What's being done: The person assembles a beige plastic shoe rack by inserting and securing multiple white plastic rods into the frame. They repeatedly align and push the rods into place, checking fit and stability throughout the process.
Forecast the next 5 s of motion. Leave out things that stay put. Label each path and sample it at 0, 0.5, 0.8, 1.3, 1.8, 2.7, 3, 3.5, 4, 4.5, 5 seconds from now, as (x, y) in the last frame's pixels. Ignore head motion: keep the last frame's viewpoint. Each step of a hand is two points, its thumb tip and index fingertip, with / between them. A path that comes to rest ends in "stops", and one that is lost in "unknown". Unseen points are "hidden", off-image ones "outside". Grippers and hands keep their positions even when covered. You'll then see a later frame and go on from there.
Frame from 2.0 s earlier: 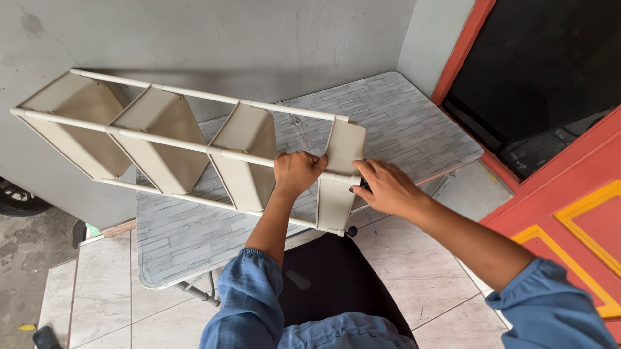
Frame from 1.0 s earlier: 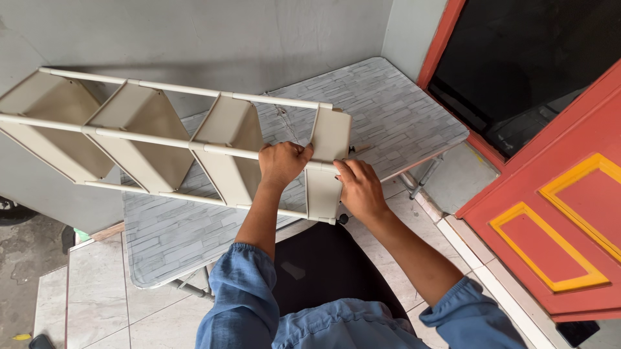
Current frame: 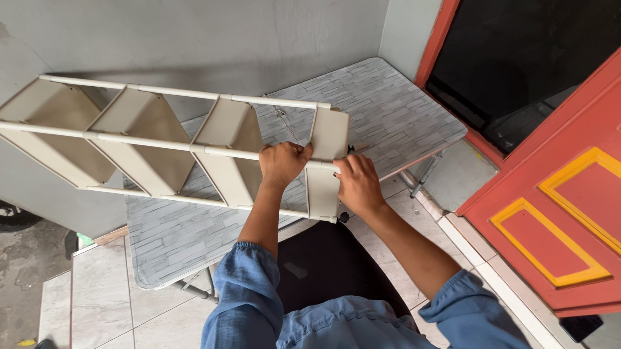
right hand: (338, 175)/(337, 164) (337, 177)/(341, 166) (339, 176)/(342, 165) (338, 178)/(345, 169) (338, 176)/(342, 165) (338, 178)/(342, 169) (334, 177)/(338, 166) (334, 177)/(349, 169) (336, 179)/(348, 167) (338, 179)/(355, 168) (336, 180)/(349, 165)

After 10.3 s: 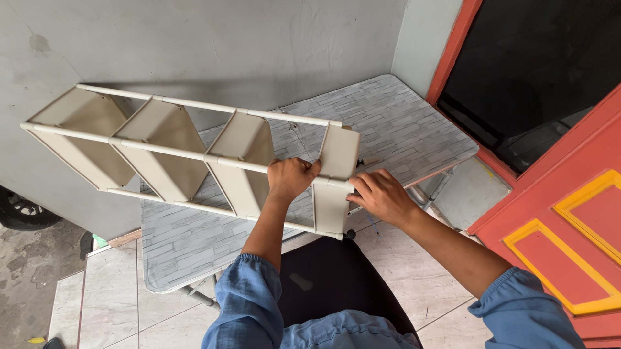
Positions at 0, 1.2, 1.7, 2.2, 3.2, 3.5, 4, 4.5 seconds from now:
beige four-tier plastic rack: (207, 157) (205, 158) (206, 158) (205, 156) (213, 149) (215, 148) (214, 147) (208, 158)
black caster wheel with white stem: hidden (347, 185) (362, 180) (378, 177) (366, 170) (366, 160) (372, 158) (372, 158)
black caster wheel with white stem: (349, 235) (347, 235) (348, 235) (347, 232) (351, 220) (351, 219) (351, 219) (349, 236)
left hand: (319, 163)/(310, 176) (319, 164)/(311, 176) (318, 165)/(309, 178) (313, 166)/(301, 183) (312, 170)/(305, 180) (311, 171)/(304, 182) (313, 168)/(306, 178) (252, 176)/(245, 165)
right hand: (350, 201)/(353, 180) (352, 193)/(355, 184) (363, 190)/(365, 182) (376, 187)/(376, 187) (366, 185)/(369, 176) (365, 177)/(369, 166) (364, 186)/(365, 178) (352, 229)/(351, 216)

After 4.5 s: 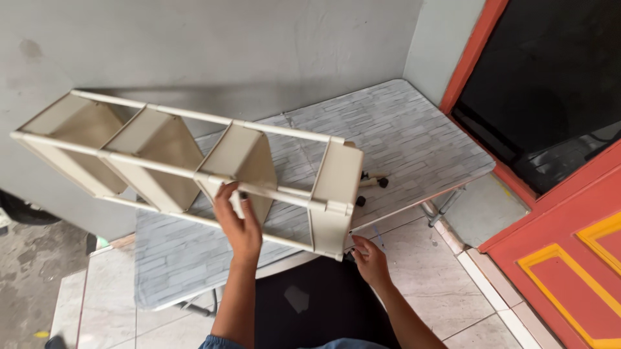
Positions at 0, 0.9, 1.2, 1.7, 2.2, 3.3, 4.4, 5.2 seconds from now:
beige four-tier plastic rack: (202, 172) (207, 171) (206, 175) (211, 172) (209, 181) (211, 191) (203, 195) (200, 186)
black caster wheel with white stem: (349, 256) (353, 256) (355, 257) (359, 270) (364, 285) (367, 271) (361, 268) hidden
left hand: (244, 197)/(237, 184) (241, 232)/(222, 219) (241, 223)/(229, 220) (233, 216)/(238, 213) (233, 210)/(222, 199) (244, 202)/(231, 181) (324, 253)/(320, 239) (321, 227)/(322, 224)
right hand: (353, 250)/(353, 235) (344, 255)/(358, 224) (340, 253)/(358, 222) (342, 252)/(359, 227) (349, 259)/(368, 231) (357, 241)/(359, 239) (354, 274)/(354, 252) (355, 243)/(354, 224)

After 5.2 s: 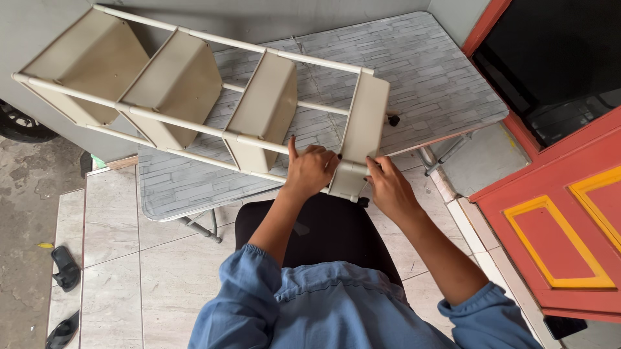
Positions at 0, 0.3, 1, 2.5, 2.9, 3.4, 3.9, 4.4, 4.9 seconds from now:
beige four-tier plastic rack: (215, 109) (208, 106) stops
left hand: (336, 159)/(335, 158) (337, 146)/(334, 154) (338, 140)/(336, 151) stops
right hand: (366, 177)/(367, 159) (367, 165)/(367, 148) (366, 162)/(367, 149) (377, 158)/(366, 137) (373, 162)/(368, 154) (368, 158)/(365, 150) (369, 160)/(369, 138) (376, 160)/(371, 154) (363, 160)/(368, 151)

